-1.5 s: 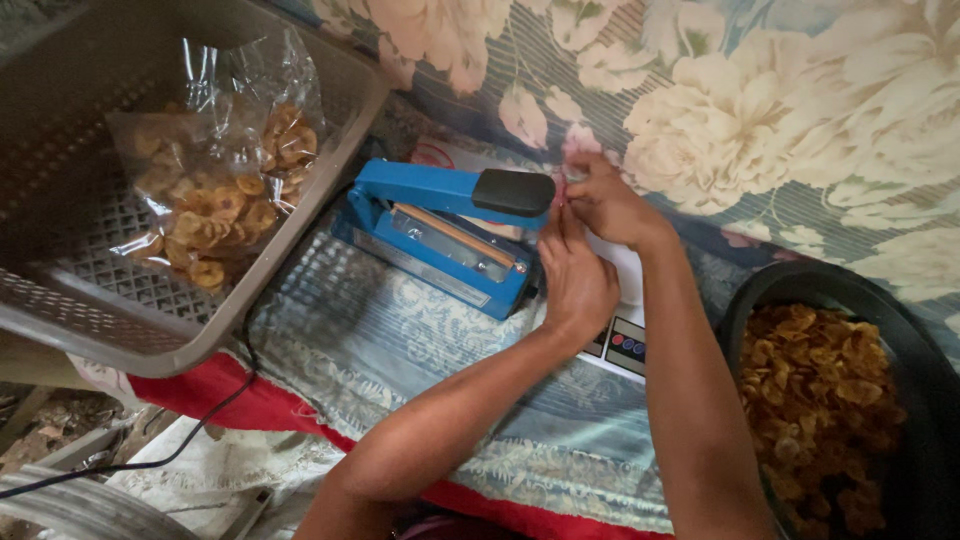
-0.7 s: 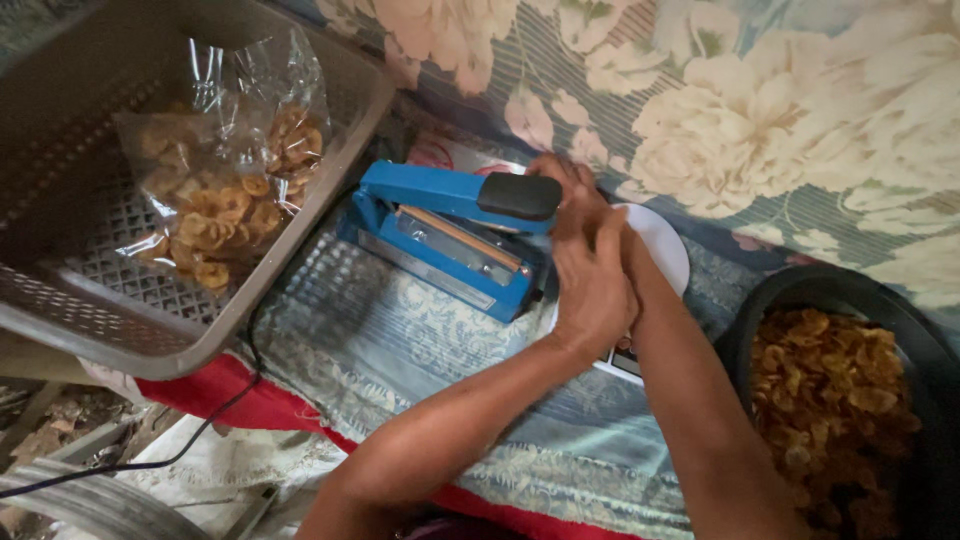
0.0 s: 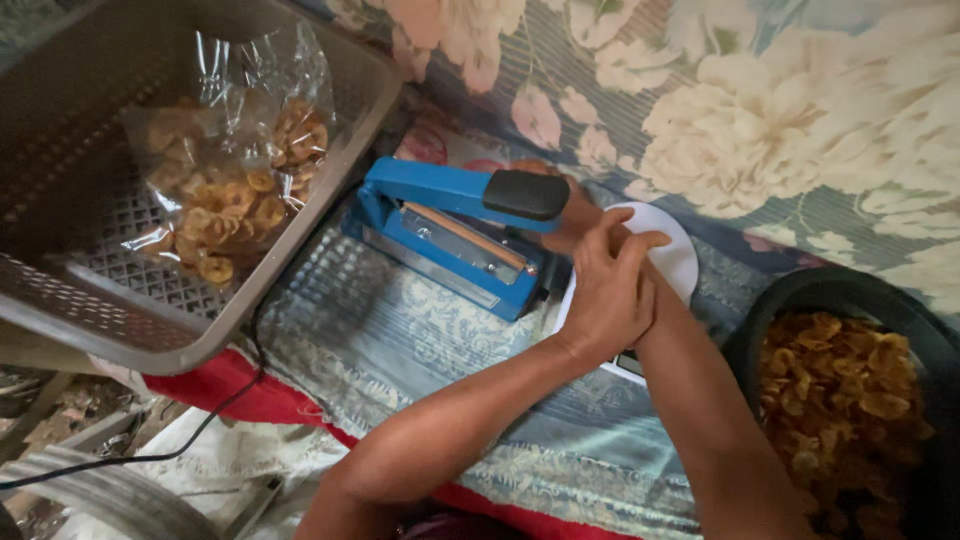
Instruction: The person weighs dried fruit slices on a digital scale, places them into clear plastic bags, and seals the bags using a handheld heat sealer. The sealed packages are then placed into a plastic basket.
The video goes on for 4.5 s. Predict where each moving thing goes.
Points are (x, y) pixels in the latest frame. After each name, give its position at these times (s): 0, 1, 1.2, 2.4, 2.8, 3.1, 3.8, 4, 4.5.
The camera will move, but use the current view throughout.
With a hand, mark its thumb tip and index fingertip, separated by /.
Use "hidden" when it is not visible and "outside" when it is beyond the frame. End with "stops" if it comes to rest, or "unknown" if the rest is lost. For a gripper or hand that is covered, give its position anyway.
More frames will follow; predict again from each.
pack of plastic bags with red print: (468, 154) (458, 162) (458, 162) (629, 238) (611, 230) (604, 226) (616, 233) (605, 231) (574, 177)
left hand: (639, 281)/(661, 237) (644, 289)/(677, 256) (646, 289)/(680, 256) (563, 215)/(630, 208) (562, 201)/(628, 206) (561, 204)/(611, 199) (566, 203)/(626, 199) (566, 207)/(614, 195) (570, 197)/(592, 193)
right hand: (521, 223)/(502, 187) (498, 189)/(503, 161) (499, 179)/(504, 158) (661, 261)/(658, 217) (633, 273)/(613, 234) (635, 264)/(618, 238) (636, 250)/(634, 234) (651, 258)/(651, 248) (751, 170)/(741, 145)

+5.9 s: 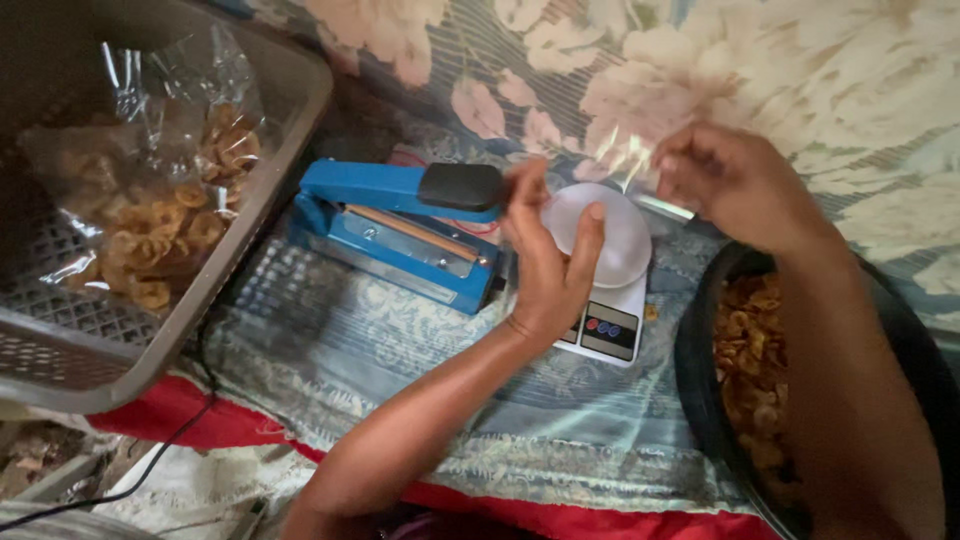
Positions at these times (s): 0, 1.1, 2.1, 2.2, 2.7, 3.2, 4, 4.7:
clear plastic bag: (638, 168) (646, 202) (621, 256) (619, 260) (625, 261) (620, 266) (666, 284) (681, 256)
left hand: (596, 215)/(542, 167) (592, 212)/(594, 214) (615, 225)/(607, 230) (622, 227)/(605, 233) (626, 237)/(621, 235) (626, 243)/(604, 243) (629, 290)/(649, 253) (651, 294)/(657, 268)
right hand: (672, 166)/(664, 165) (708, 190)/(724, 174) (652, 221)/(649, 210) (651, 216)/(648, 228) (664, 204)/(661, 208) (648, 253)/(664, 213) (709, 285)/(690, 238) (768, 236)/(766, 190)

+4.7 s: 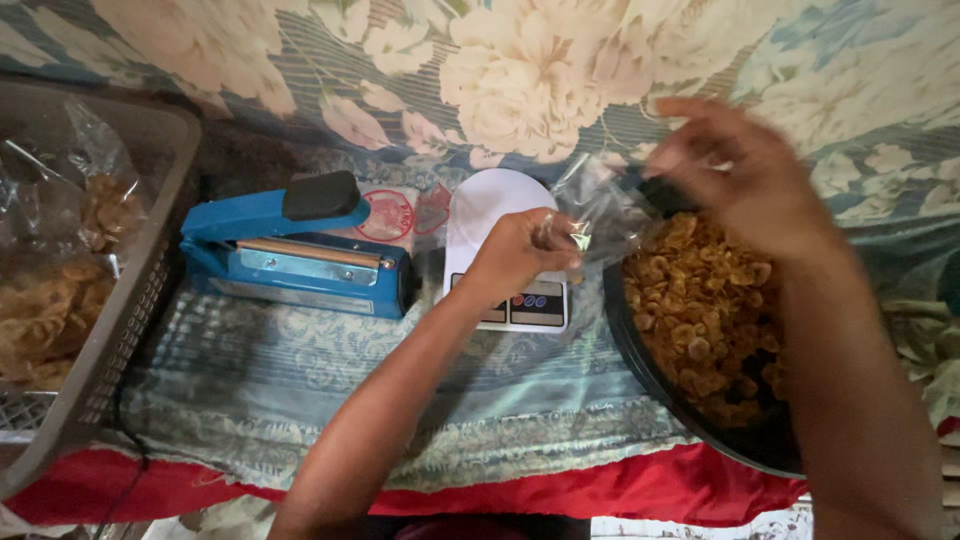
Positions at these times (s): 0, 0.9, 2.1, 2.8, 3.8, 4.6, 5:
clear plastic bag: (594, 219) (599, 236) (605, 230) (607, 235) stops
left hand: (576, 262)/(576, 236) (579, 273)/(580, 244) (583, 278)/(590, 250) stops
right hand: (653, 182)/(645, 140) (688, 171)/(696, 159) (671, 193)/(662, 177) (688, 233)/(687, 223) (617, 219)/(608, 206) (665, 255)/(661, 235) (674, 257)/(674, 244)

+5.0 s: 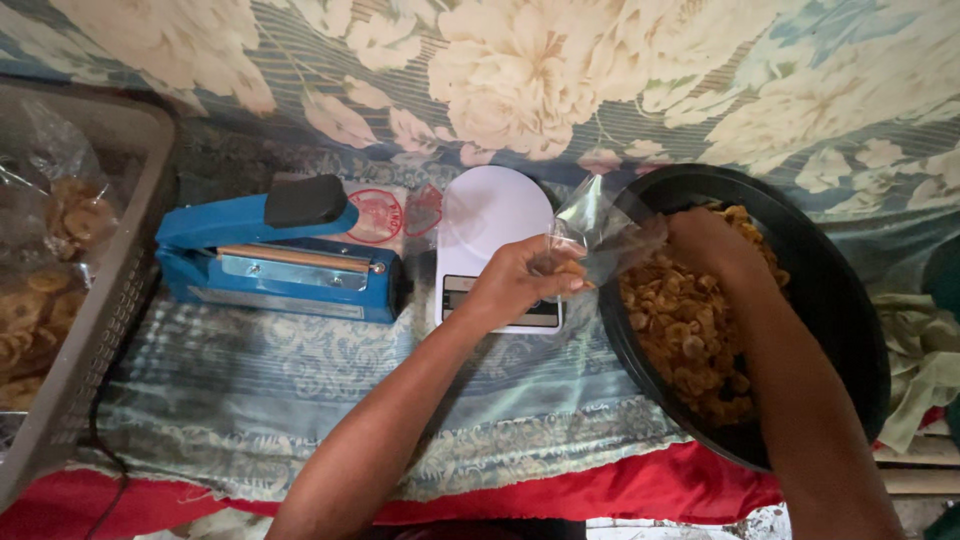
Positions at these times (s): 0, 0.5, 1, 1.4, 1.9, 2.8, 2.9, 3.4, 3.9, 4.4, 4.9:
clear plastic bag: (598, 237) (596, 237) (597, 234) (598, 231) (626, 219) (589, 211) (583, 216) (591, 212) (595, 214) (598, 217) (619, 214)
pinch of dried fruit slices: hidden hidden (697, 169) (635, 195) hidden hidden hidden hidden hidden hidden hidden
pinch of dried fruit slices: hidden hidden hidden hidden hidden hidden hidden hidden (702, 217) (641, 166) hidden
left hand: (576, 284)/(582, 256) (573, 286)/(579, 256) (573, 283)/(576, 255) (579, 282)/(581, 253) (575, 287)/(571, 214) (577, 268)/(574, 240) (572, 271)/(571, 241) (572, 275)/(572, 241) (574, 276)/(577, 240) (578, 275)/(580, 241) (575, 283)/(569, 207)
right hand: (664, 253)/(664, 240) (678, 241)/(674, 230) (721, 163)/(720, 143) (652, 196)/(656, 177) (671, 194)/(670, 192) (676, 307)/(677, 270) (669, 313)/(665, 269) (678, 284)/(677, 269) (723, 225)/(715, 211) (655, 177)/(646, 135) (653, 195)/(643, 178)

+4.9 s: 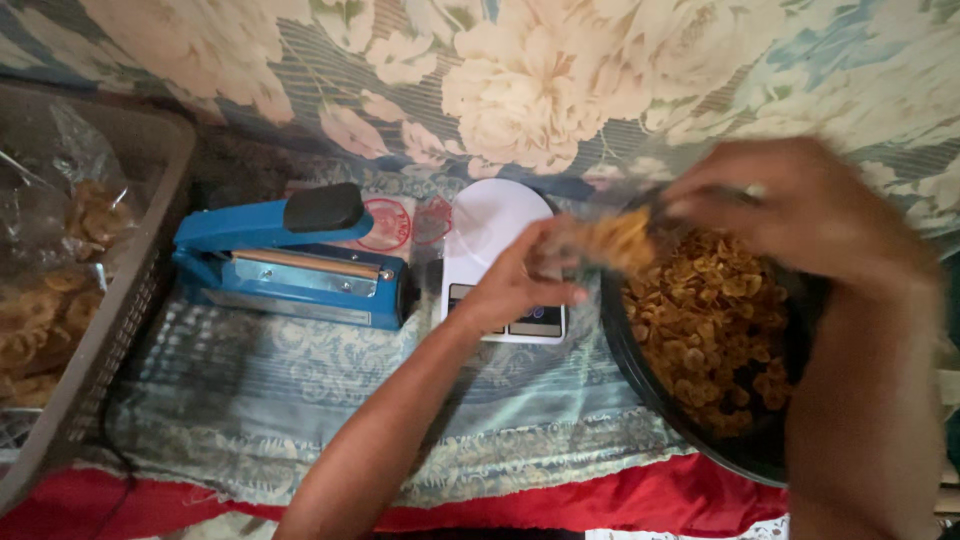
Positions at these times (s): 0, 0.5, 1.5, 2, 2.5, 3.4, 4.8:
clear plastic bag: (622, 229) (607, 234) (593, 232) (597, 240) (597, 240) (596, 238) (629, 209)
left hand: (577, 296)/(571, 222) (564, 287)/(554, 207) (580, 292)/(572, 263) (577, 298)/(572, 269) (579, 300)/(574, 271) (579, 298)/(574, 267) (576, 284)/(535, 197)
right hand: (656, 212)/(645, 195) (639, 229)/(634, 211) (695, 294)/(694, 289) (654, 312)/(646, 280) (646, 301)/(636, 284) (688, 272)/(684, 261) (657, 211)/(644, 202)

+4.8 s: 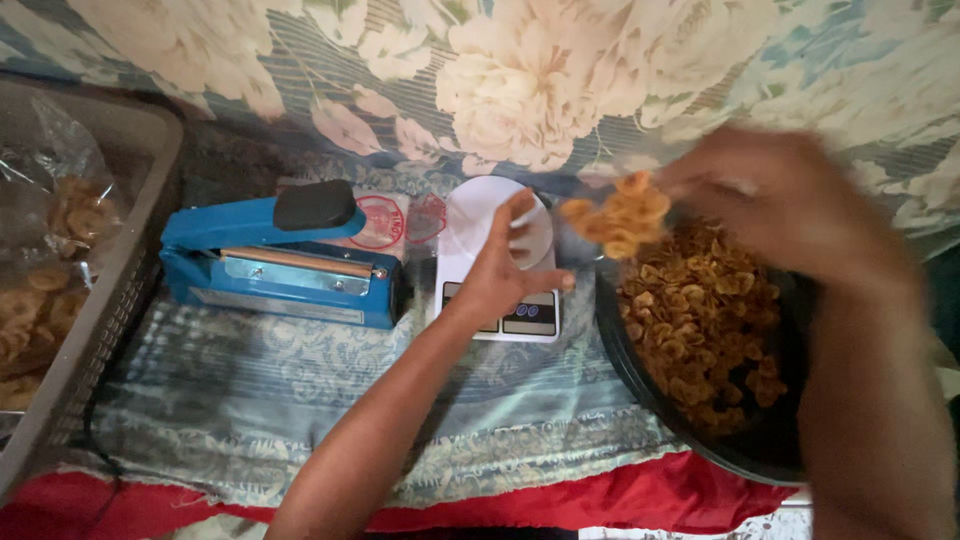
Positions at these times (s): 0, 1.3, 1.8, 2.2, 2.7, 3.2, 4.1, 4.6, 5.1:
clear plastic bag: (622, 207) (576, 225) (578, 233) (584, 233) (587, 236) (594, 242) (591, 243) (606, 238) (576, 222)
left hand: (570, 283)/(528, 194) (567, 282)/(557, 240) (570, 288)/(560, 248) (573, 291)/(564, 251) (576, 292)/(567, 255) (578, 298)/(572, 259) (581, 300)/(576, 260) (581, 304)/(570, 226) (572, 280)/(560, 239)
right hand: (650, 209)/(637, 200) (639, 309)/(635, 275) (638, 308)/(633, 290) (644, 291)/(637, 280) (653, 284)/(649, 275) (760, 193)/(752, 171) (641, 246)/(617, 211) (629, 220)/(629, 215) (628, 305)/(625, 283)

